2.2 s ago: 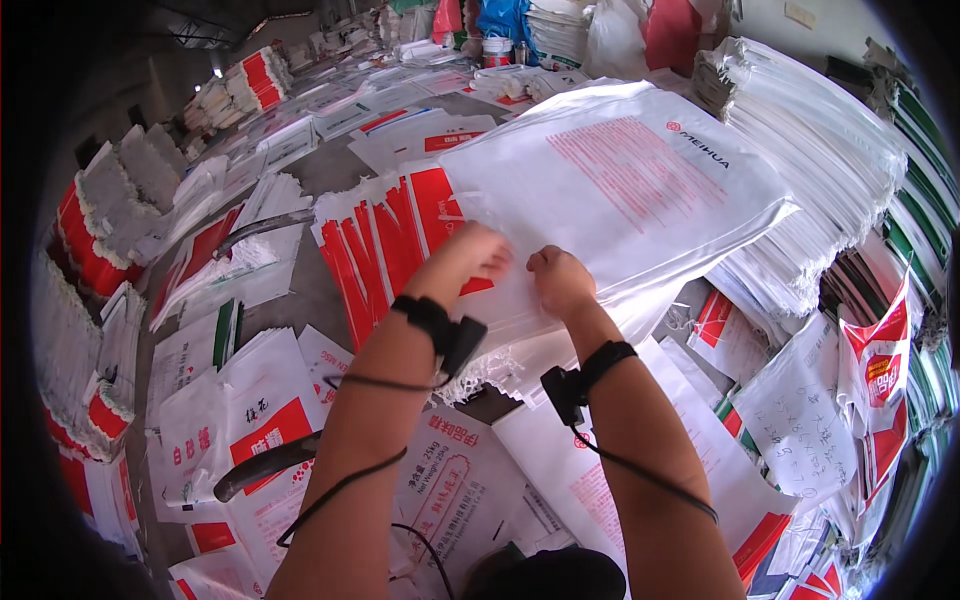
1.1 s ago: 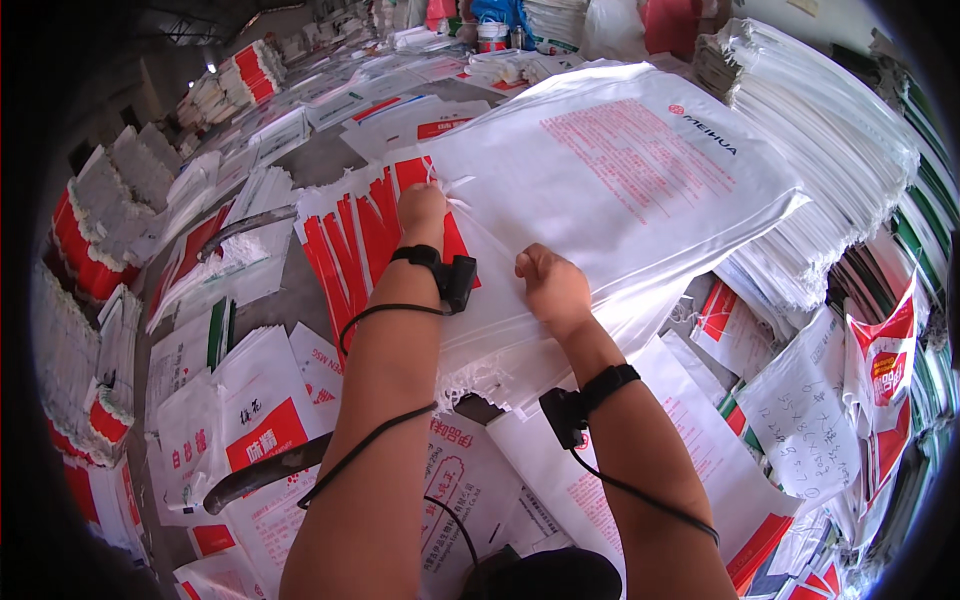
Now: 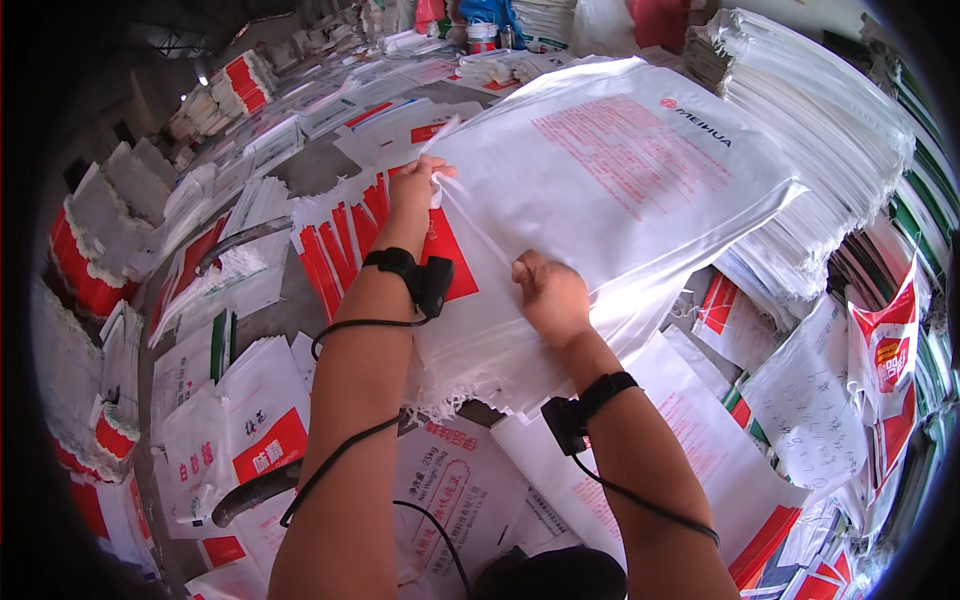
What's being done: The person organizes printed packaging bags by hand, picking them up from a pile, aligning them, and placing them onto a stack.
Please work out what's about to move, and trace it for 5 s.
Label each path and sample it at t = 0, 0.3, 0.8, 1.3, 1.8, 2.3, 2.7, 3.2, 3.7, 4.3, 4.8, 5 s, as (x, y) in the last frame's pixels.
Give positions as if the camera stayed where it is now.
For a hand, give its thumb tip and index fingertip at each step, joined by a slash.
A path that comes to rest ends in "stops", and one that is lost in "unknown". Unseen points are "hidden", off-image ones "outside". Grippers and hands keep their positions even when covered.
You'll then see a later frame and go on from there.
white plastic tie strap: (468, 214) (445, 216) (411, 208) (398, 215) (407, 209) (381, 172) (410, 228) (574, 387) (550, 419) (556, 363) (540, 359) (528, 360)
left hand: (430, 158)/(443, 162) (381, 152)/(398, 155) (389, 216)/(401, 207) (389, 219)/(407, 208) (395, 216)/(413, 200) (414, 209)/(425, 198) (411, 208)/(427, 200) (420, 204)/(431, 194) (517, 290)/(508, 265) (519, 349)/(517, 341) (514, 343)/(514, 343) (503, 326)/(508, 329)
right hand: (520, 267)/(523, 271) (514, 268)/(517, 273) (521, 266)/(526, 272) (449, 204)/(445, 188) (421, 182)/(425, 180) (387, 164)/(387, 171) (421, 241)/(422, 243) (585, 403)/(580, 407) (548, 437)/(546, 441) (592, 385)/(587, 380) (550, 401)/(548, 407) (559, 402)/(543, 417)

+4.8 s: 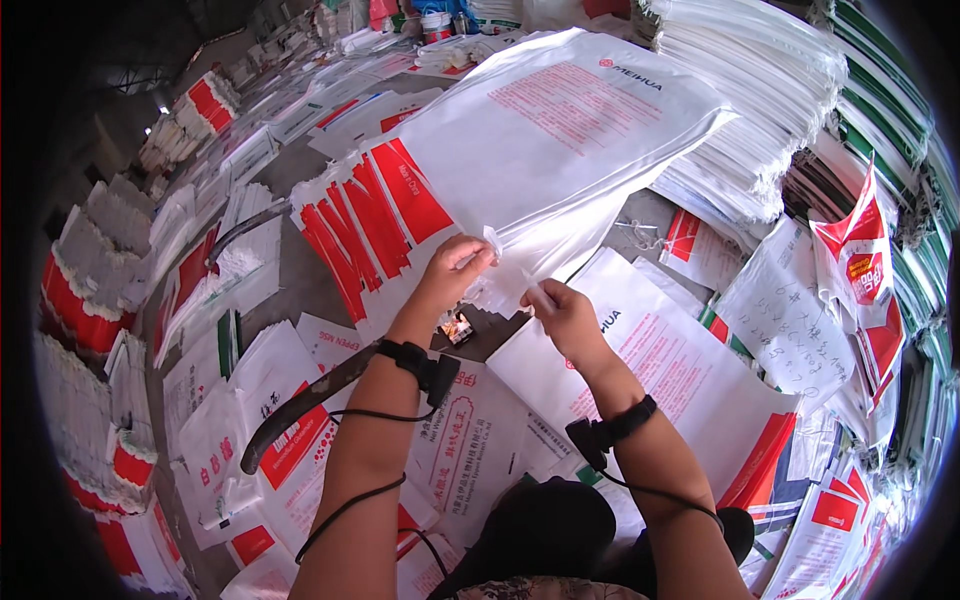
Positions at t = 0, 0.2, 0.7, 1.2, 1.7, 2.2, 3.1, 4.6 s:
white plastic tie strap: (513, 267) (502, 264) (560, 324) (539, 288) (309, 273) hidden hidden hidden
batch of white and red Meihua bags: (537, 138) (537, 138) (537, 138) (537, 138) (537, 138) (537, 138) (524, 146) (512, 213)
stack of white and red Meihua bags: hidden hidden hidden hidden hidden hidden (358, 231) (372, 336)
left hand: (491, 257)/(492, 259) (481, 246)/(485, 250) (483, 243)/(484, 238) (456, 235)/(453, 236) (293, 232)/(304, 235) (313, 270)/(308, 245) (389, 252)/(392, 256) (439, 376)/(445, 351)
right hand: (526, 298)/(526, 306) (528, 281)/(518, 299) (617, 360)/(602, 380) (634, 342)/(613, 345) (501, 324)/(488, 296) (580, 389)/(568, 377) (484, 283)/(468, 247) (582, 364)/(545, 349)

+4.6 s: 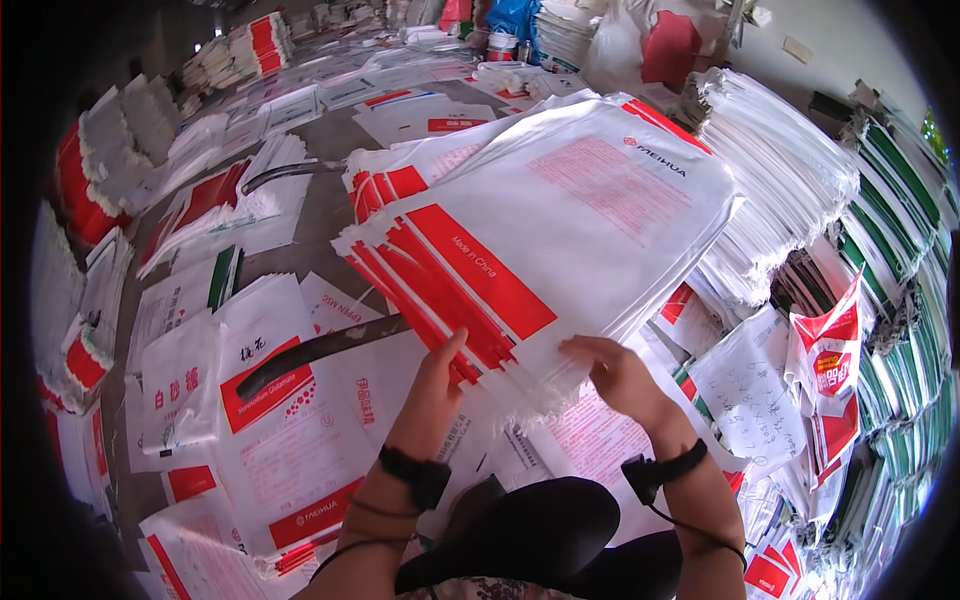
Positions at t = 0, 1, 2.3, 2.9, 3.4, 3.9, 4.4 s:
batch of white and red Meihua bags: (547, 237) (566, 242) (622, 134) (568, 249) (587, 229) stops
stack of white and red Meihua bags: (420, 300) (441, 329) (502, 291) (436, 331) (429, 328) (437, 317) (434, 320)
left hand: (469, 350)/(475, 332) (484, 356)/(492, 339) (469, 371)/(475, 346) (461, 357)/(431, 332) (486, 309)/(481, 300) (518, 306)/(506, 299) (511, 298)/(516, 294)
right hand: (593, 367)/(568, 347) (613, 263)/(583, 234) (676, 157)/(636, 121) (568, 344)/(553, 325) (584, 325)/(566, 309) (573, 325)/(558, 306) (557, 327)/(563, 297)

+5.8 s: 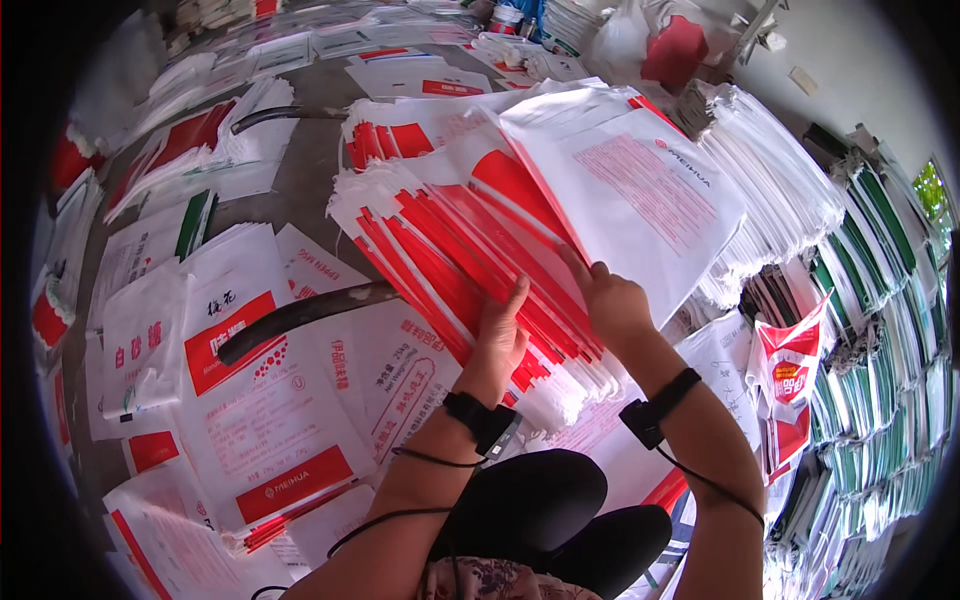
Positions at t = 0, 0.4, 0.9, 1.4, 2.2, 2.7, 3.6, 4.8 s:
batch of white and red Meihua bags: (615, 207) (573, 213) (698, 127) (587, 212) (698, 129) (588, 215) (601, 210) (691, 143)
stack of white and red Meihua bags: (442, 277) (430, 282) (536, 236) (437, 282) (538, 243) (434, 281) (442, 279) (528, 240)
left hand: (524, 279)/(511, 261) (518, 279)/(512, 262) (498, 278)/(516, 268) (513, 279)/(515, 273) (501, 275)/(504, 273) (515, 280)/(511, 270) (484, 284)/(515, 269) (521, 279)/(517, 276)
right hand: (600, 294)/(570, 253) (560, 305)/(548, 293) (751, 80)/(740, 56) (571, 298)/(555, 274) (752, 140)/(707, 98) (556, 298)/(557, 280) (591, 305)/(550, 264) (777, 149)/(746, 103)

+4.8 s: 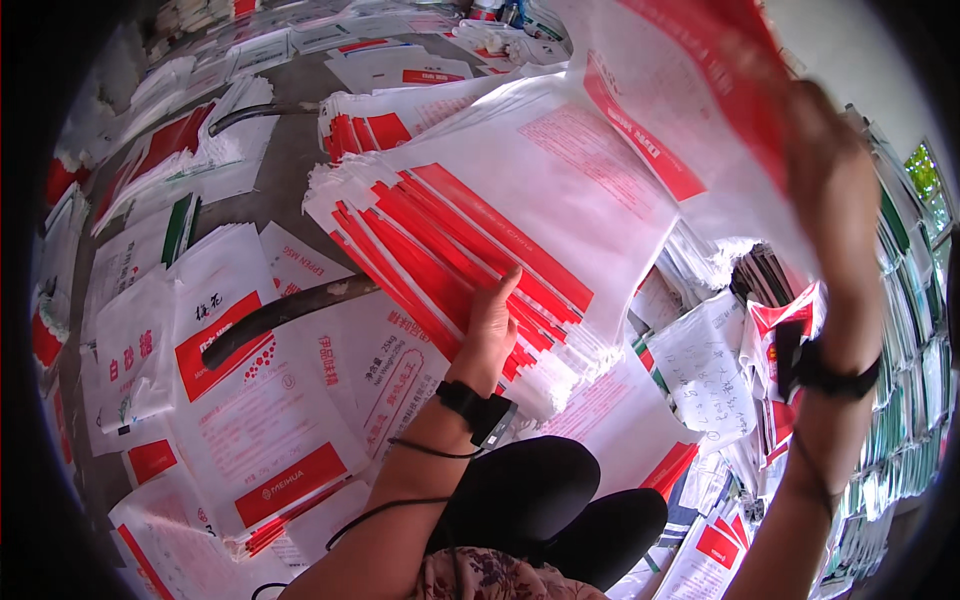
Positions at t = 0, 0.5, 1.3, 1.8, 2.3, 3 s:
batch of white and red Meihua bags: (682, 120) (569, 205) (579, 186) (578, 147) (582, 192) (652, 104)
stack of white and red Meihua bags: (518, 225) (428, 275) (430, 267) (485, 249) (431, 261) (523, 218)
right hand: (773, 126)/(739, 78) (580, 324)/(581, 320) (586, 259)/(569, 239) (630, 263)/(605, 243) (560, 299)/(564, 271) (722, 166)/(687, 137)

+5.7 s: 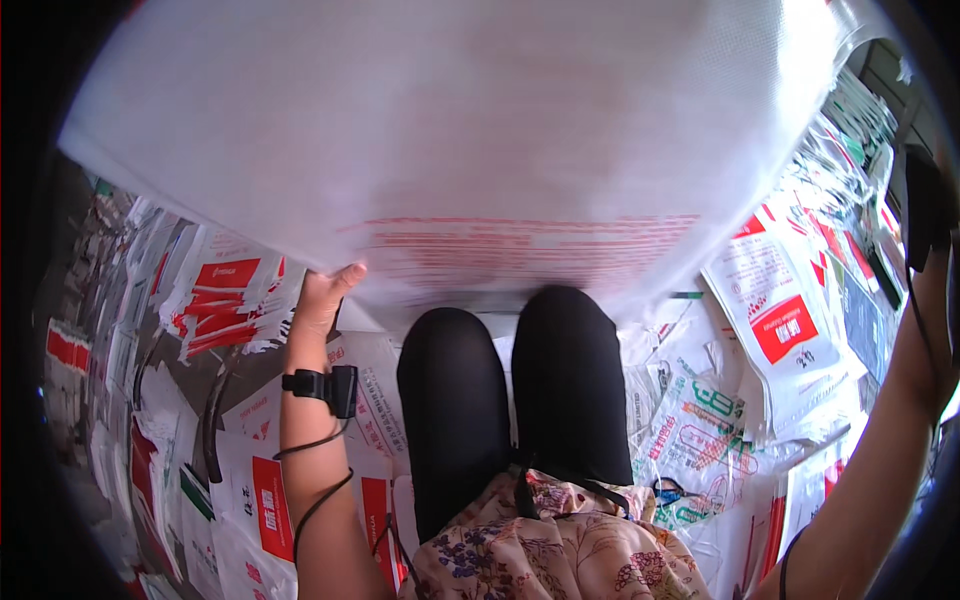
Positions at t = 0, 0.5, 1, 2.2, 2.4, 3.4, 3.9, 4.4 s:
batch of white and red Meihua bags: (480, 157) (556, 198) (534, 278) (504, 271) (510, 279) (512, 245) (520, 251) (522, 242)
left hand: (363, 265)/(344, 231) (264, 243)/(259, 229) (351, 320)/(348, 308) (331, 337)/(322, 327) (327, 320)/(319, 309) (659, 290)/(678, 246) (659, 306)/(661, 292) (650, 297)/(656, 278)

